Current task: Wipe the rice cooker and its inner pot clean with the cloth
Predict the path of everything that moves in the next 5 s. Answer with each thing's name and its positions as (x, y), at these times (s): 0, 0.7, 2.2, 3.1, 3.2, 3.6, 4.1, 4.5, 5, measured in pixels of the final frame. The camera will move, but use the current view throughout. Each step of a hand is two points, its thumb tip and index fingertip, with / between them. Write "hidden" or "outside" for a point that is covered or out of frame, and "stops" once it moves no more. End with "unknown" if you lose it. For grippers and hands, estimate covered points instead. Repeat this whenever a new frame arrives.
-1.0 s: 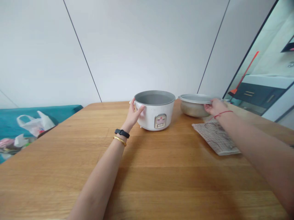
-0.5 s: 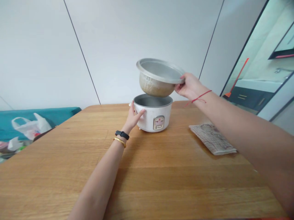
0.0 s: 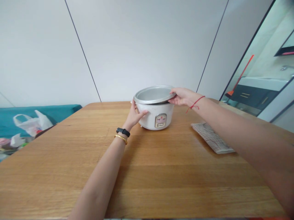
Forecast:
white rice cooker: (155, 114) (155, 115) (205, 101) (206, 101) (208, 101) stops
metal inner pot: (154, 95) (157, 97) (209, 87) (211, 88) stops
checked cloth: (215, 138) (215, 138) (215, 138) (215, 138) (216, 135) (220, 127) stops
left hand: (148, 111)/(135, 96) (146, 111)/(134, 96) (125, 128)/(121, 124) stops
right hand: (167, 93)/(168, 93) (151, 110)/(148, 100) (205, 96)/(205, 91) (200, 106)/(204, 99) unknown

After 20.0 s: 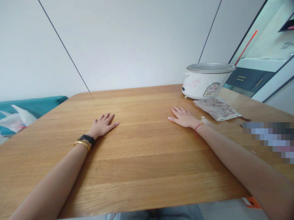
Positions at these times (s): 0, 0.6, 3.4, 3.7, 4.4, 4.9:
white rice cooker: (206, 84) (206, 84) (101, 93) stops
metal inner pot: (211, 68) (211, 68) (95, 77) stops
checked cloth: (218, 109) (218, 109) (218, 109) (189, 112) (103, 121) (97, 121)
left hand: (118, 122)/(113, 114) (118, 122)/(113, 114) (103, 94)/(92, 88) (103, 88)/(90, 83) (108, 128)/(103, 128) unknown
right hand: (168, 117)/(171, 109) (168, 118)/(171, 109) (175, 100)/(177, 97) unknown

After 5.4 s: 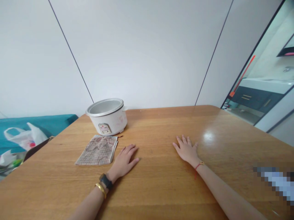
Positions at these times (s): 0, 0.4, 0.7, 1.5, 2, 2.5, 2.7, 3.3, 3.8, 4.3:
right hand: (174, 143)/(177, 137) (170, 148)/(170, 141) (160, 160)/(157, 149) stops

